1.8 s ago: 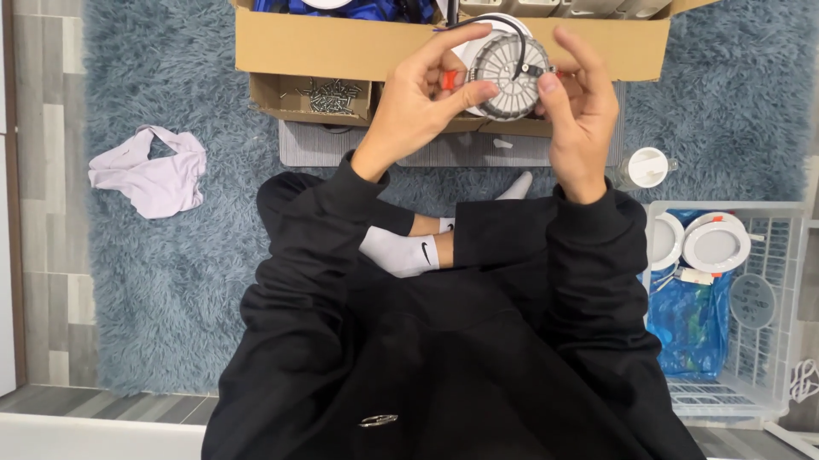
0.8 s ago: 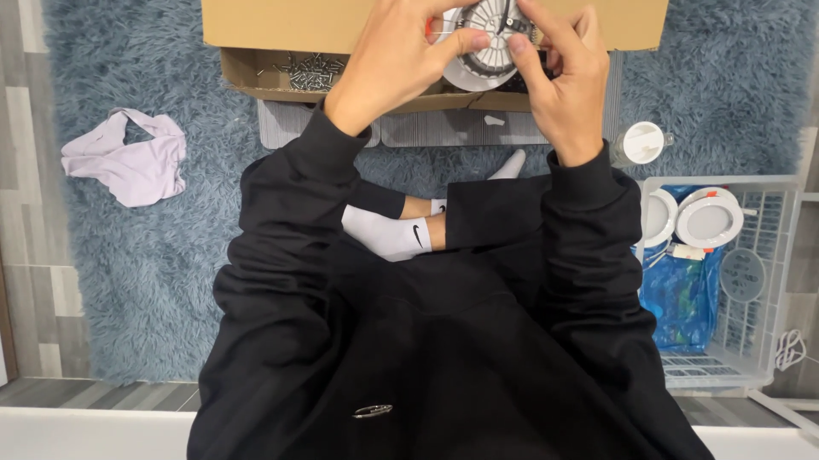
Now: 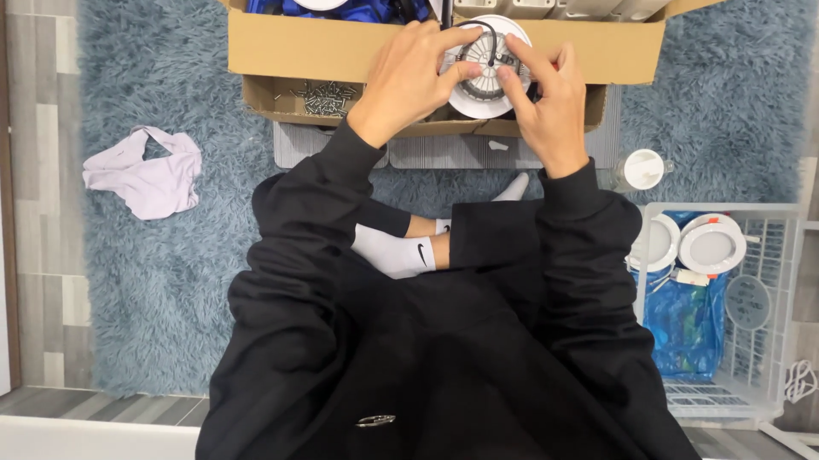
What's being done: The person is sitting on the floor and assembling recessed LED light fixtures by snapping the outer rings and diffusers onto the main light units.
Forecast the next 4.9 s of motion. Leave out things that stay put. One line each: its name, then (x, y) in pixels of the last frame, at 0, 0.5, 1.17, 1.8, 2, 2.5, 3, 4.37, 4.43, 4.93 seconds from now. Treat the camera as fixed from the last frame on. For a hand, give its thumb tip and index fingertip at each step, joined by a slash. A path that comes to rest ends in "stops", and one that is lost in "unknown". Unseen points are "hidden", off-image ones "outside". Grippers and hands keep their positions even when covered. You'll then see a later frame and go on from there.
gray finned LED light body with orange clips: (486, 66) (489, 74) (509, 72) (458, 246) (455, 256) (466, 271) (478, 294) hidden hidden hidden
white trim ring with fitted diffuser: (488, 69) (500, 74) (526, 71) (480, 251) (474, 262) (488, 277) (495, 302) (463, 254) (466, 252) (673, 171)
left hand: (479, 68)/(474, 35) (486, 100)/(504, 48) (494, 106)/(507, 54) (465, 280)/(472, 221) (463, 293)/(468, 232) (479, 301)/(483, 244) (492, 338)/(505, 280) (428, 239)/(446, 221) (430, 240)/(443, 217) (411, 213)/(414, 187)
right hand: (500, 73)/(507, 44) (501, 75)/(508, 49) (512, 81)/(550, 35) (462, 302)/(483, 200) (459, 310)/(477, 210) (462, 325)/(499, 226) (484, 324)/(496, 232) (486, 240)/(466, 224) (486, 241)/(468, 227) (692, 176)/(685, 158)

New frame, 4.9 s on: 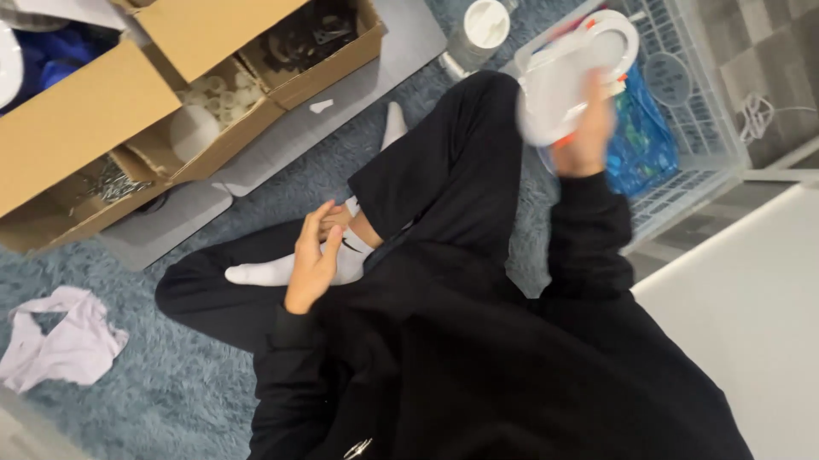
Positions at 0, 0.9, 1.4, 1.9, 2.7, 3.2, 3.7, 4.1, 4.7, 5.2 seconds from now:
white trim ring with fitted diffuser: (561, 89) (611, 138) (594, 148) stops
white outer trim ring: (6, 64) (6, 64) (6, 64) (123, 3) (135, 3) (135, 12) outside (103, 21) (44, 81) (141, 103)
frosted white diffuser disc: (193, 132) (193, 132) (193, 132) (193, 132) (193, 132) (193, 132) (193, 132) (193, 132) (193, 132) (189, 164)
left hand: (340, 230)/(334, 203) (345, 234)/(337, 219) (295, 204)/(291, 193) outside (152, 8)/(114, 4) (157, 14)/(100, 3) (140, 4)/outside outside/(18, 9) (42, 78)/(18, 51) (163, 121)/(141, 87)
right hand: (595, 80)/(584, 63) (629, 141)/(628, 151) (565, 116)/(580, 103) (490, 128)/(503, 126) (496, 128)/(508, 125) (496, 130)/(510, 127) (461, 172)/(459, 157) (281, 151)/(278, 127) (255, 146)/(296, 144) (236, 134)/(285, 133)

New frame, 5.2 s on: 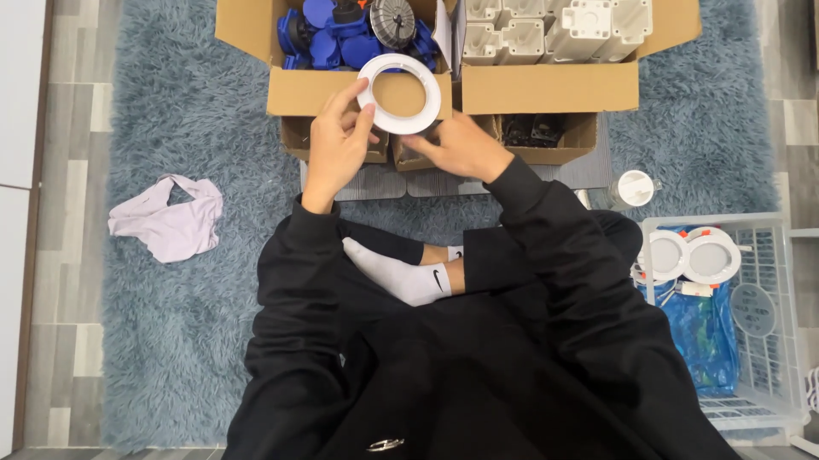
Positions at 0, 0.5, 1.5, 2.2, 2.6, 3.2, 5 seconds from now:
white outer trim ring: (398, 93) (400, 94) (473, 115) (480, 110) (483, 108) (484, 106) (481, 100)
frosted white diffuser disc: (416, 143) (420, 142) (515, 96) (481, 104) (482, 108) (481, 107) (478, 100)
left hand: (372, 111)/(368, 84) (368, 125)/(368, 90) (477, 157)/(451, 141) (484, 157)/(460, 94) (484, 155)/(460, 95) (484, 151)/(469, 98) unknown
right hand: (407, 139)/(433, 152) (430, 146)/(435, 139) (539, 101)/(546, 74) (504, 106)/(508, 87) (493, 115)/(503, 94) (495, 115)/(492, 97) (474, 145)/(488, 108)

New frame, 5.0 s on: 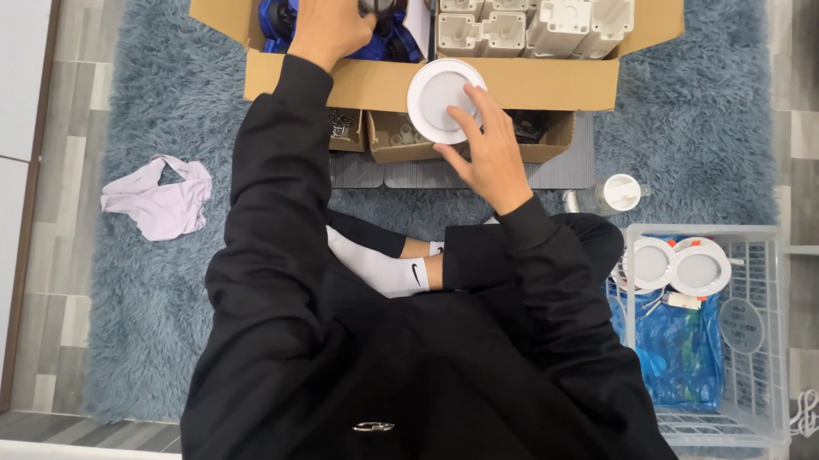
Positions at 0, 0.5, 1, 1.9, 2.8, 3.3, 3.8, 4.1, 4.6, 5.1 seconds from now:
white outer trim ring: (447, 101) (445, 103) (452, 98) (449, 113) (449, 113) (449, 113) (458, 102) (460, 99) (469, 149) (448, 258)
gray finned LED light body with orange clips: hidden (359, 71) (430, 94) (455, 79) (456, 89) (455, 95) (456, 96) (456, 102) (441, 152) (429, 256)
right hand: (438, 145)/(450, 109) (442, 147)/(455, 110) (451, 139)/(470, 96) (472, 82)/(482, 67) (473, 83)/(480, 80) (472, 90)/(479, 82) (469, 90)/(480, 88) (467, 91)/(478, 90) (472, 193)/(490, 136) (429, 300)/(449, 210)

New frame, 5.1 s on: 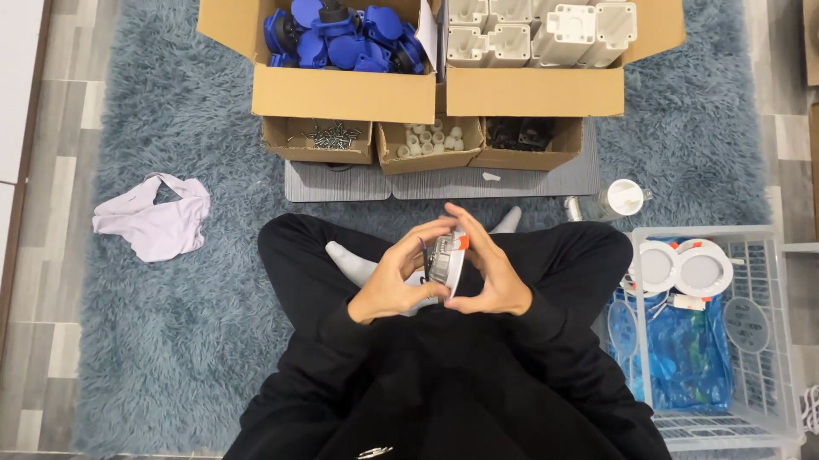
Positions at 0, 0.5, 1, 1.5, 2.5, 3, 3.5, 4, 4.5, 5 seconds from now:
white outer trim ring: (457, 262) (458, 268) (456, 250) (464, 244) (454, 259) (424, 267) (433, 266) (443, 270) (561, 265) (654, 288)
frosted white diffuser disc: hidden hidden hidden hidden hidden (426, 268) (435, 267) (446, 272) (563, 265) (655, 290)
gray finned LED light body with orange clips: (439, 261) (442, 267) (441, 253) (451, 244) (441, 257) hidden hidden hidden hidden hidden
left hand: (457, 296)/(452, 230) (457, 289)/(452, 234) (451, 272)/(449, 227) (468, 264)/(448, 210) (469, 304)/(438, 222) (415, 271)/(423, 243) (418, 262)/(430, 248) (434, 263)/(440, 249) (433, 261)/(437, 227) (401, 284)/(403, 269)
right hand: (440, 305)/(458, 214) (443, 310)/(458, 222) (454, 278)/(454, 206) (473, 243)/(463, 194) (460, 272)/(450, 204) (454, 250)/(439, 238) (462, 258)/(451, 245) (470, 262)/(462, 251) (593, 261)/(587, 253) (677, 301)/(682, 297)

